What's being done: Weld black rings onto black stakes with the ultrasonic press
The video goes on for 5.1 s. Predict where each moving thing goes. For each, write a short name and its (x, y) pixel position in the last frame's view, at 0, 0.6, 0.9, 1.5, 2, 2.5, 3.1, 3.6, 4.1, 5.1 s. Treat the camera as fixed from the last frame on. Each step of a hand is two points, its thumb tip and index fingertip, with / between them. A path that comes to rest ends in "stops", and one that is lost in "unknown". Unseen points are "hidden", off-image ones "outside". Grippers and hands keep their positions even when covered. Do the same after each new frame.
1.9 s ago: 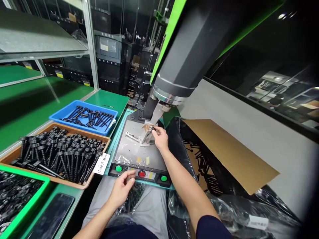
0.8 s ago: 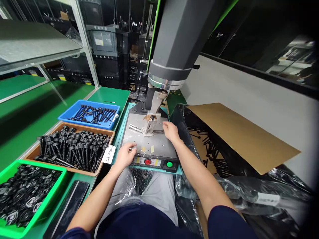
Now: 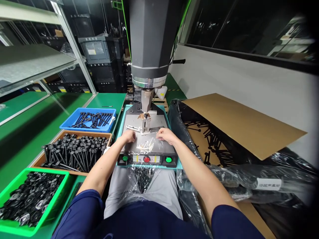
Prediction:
clear plastic film sheet: (145, 163) (145, 138) (145, 133) (144, 133) (144, 135) (145, 135) stops
left hand: (134, 141)/(135, 139) (134, 115)/(130, 114) (136, 108)/(132, 108) (135, 109)/(132, 110) (135, 109)/(132, 111) unknown
right hand: (156, 136)/(159, 135) (159, 112)/(162, 109) (158, 105)/(161, 104) (157, 108)/(159, 107) (156, 108)/(158, 108) (167, 106)/(166, 109) (171, 158)/(175, 152) (169, 158)/(176, 152) (170, 159)/(176, 153) (160, 161)/(162, 162)

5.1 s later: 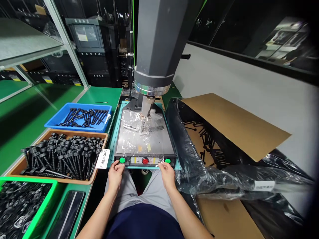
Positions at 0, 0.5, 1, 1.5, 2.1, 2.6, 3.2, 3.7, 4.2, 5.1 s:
clear plastic film sheet: (143, 138) (142, 153) (144, 168) (138, 172) stops
black plastic stake: (144, 123) (144, 123) (144, 123) (144, 123) (144, 121) (141, 157) (46, 181) (67, 170) hidden hidden
left hand: (124, 163)/(119, 161) (124, 180)/(121, 181) (129, 182)/(125, 183) (126, 182)/(122, 178) (121, 186)/(118, 180) (128, 177)/(129, 168) (42, 172)/(42, 175) (60, 166)/(58, 168) (44, 170)/(41, 174) (61, 161)/(54, 156)
right hand: (159, 163)/(161, 164) (162, 178)/(164, 181) (163, 191)/(166, 193) (170, 171)/(171, 165) (145, 115)/(144, 115) (140, 146)/(143, 144) (125, 173)/(126, 165) (129, 179)/(129, 172) (130, 182)/(131, 178) (132, 185)/(133, 182)

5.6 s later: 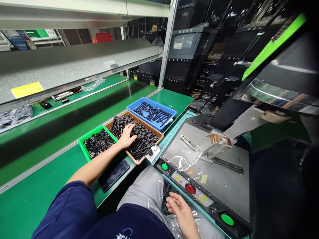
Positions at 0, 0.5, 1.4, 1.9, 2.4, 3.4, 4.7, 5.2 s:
left hand: (135, 136)/(135, 124) (125, 124)/(118, 118) (129, 120)/(127, 116) (125, 130)/(123, 125) unknown
right hand: (171, 196)/(169, 194) (154, 173)/(155, 166) (137, 143)/(139, 132) (139, 142)/(140, 131) (139, 142)/(140, 131) (139, 142)/(140, 131) (137, 138)/(140, 129) (140, 141)/(142, 131)

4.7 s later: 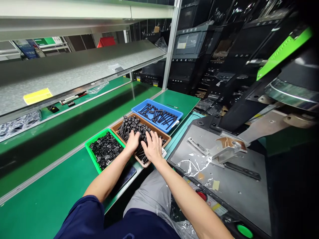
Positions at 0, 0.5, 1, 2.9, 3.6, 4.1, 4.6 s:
small black ring: hidden hidden hidden hidden (143, 154) (185, 176) (186, 178)
left hand: (138, 131)/(135, 129) (146, 137)/(143, 130) (142, 139)/(139, 133) (108, 158)/(108, 158) (144, 157)/(137, 157) (185, 184)/(179, 172) (188, 187)/(182, 177)
right hand: (144, 141)/(146, 132) (146, 145)/(148, 134) (170, 158)/(175, 146) unknown

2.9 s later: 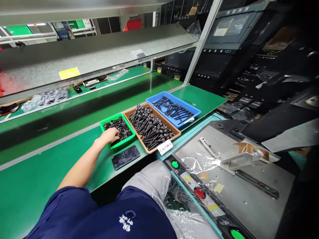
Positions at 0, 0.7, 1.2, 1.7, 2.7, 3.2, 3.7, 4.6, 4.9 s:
black plastic stake: hidden hidden (199, 189) (200, 190) (200, 186) (224, 183) (248, 154) (244, 153) (244, 153)
small black ring: hidden (150, 139) (187, 167) (188, 169) (198, 171) (229, 165) (268, 150) (261, 147) (261, 147)
left hand: (118, 138)/(118, 138) (150, 141)/(143, 140) (185, 172)/(182, 161) (187, 175)/(183, 165) (200, 177)/(201, 173) (240, 170)/(230, 163) (269, 154)/(272, 152) (223, 136)/(226, 133) (205, 154)/(206, 148)

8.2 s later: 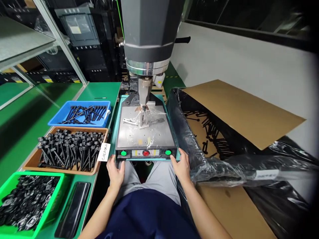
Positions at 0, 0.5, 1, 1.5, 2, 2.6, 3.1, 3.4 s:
clear plastic film sheet: (146, 129) (146, 129) (146, 129) (146, 129) (146, 129) (144, 129) (143, 145) (144, 164)
left hand: (123, 160)/(116, 153) (129, 152)/(117, 143) (123, 152)/(117, 144) (123, 152)/(117, 144) (128, 145)/(122, 137) (130, 143)/(126, 137) (127, 155)/(125, 147) (127, 167)/(126, 159)
right hand: (172, 154)/(178, 147) (168, 151)/(176, 145) (168, 151)/(176, 145) (169, 150)/(175, 144) (169, 145)/(176, 138) (163, 139)/(165, 135) (165, 151)/(167, 150) (164, 166)/(165, 165)

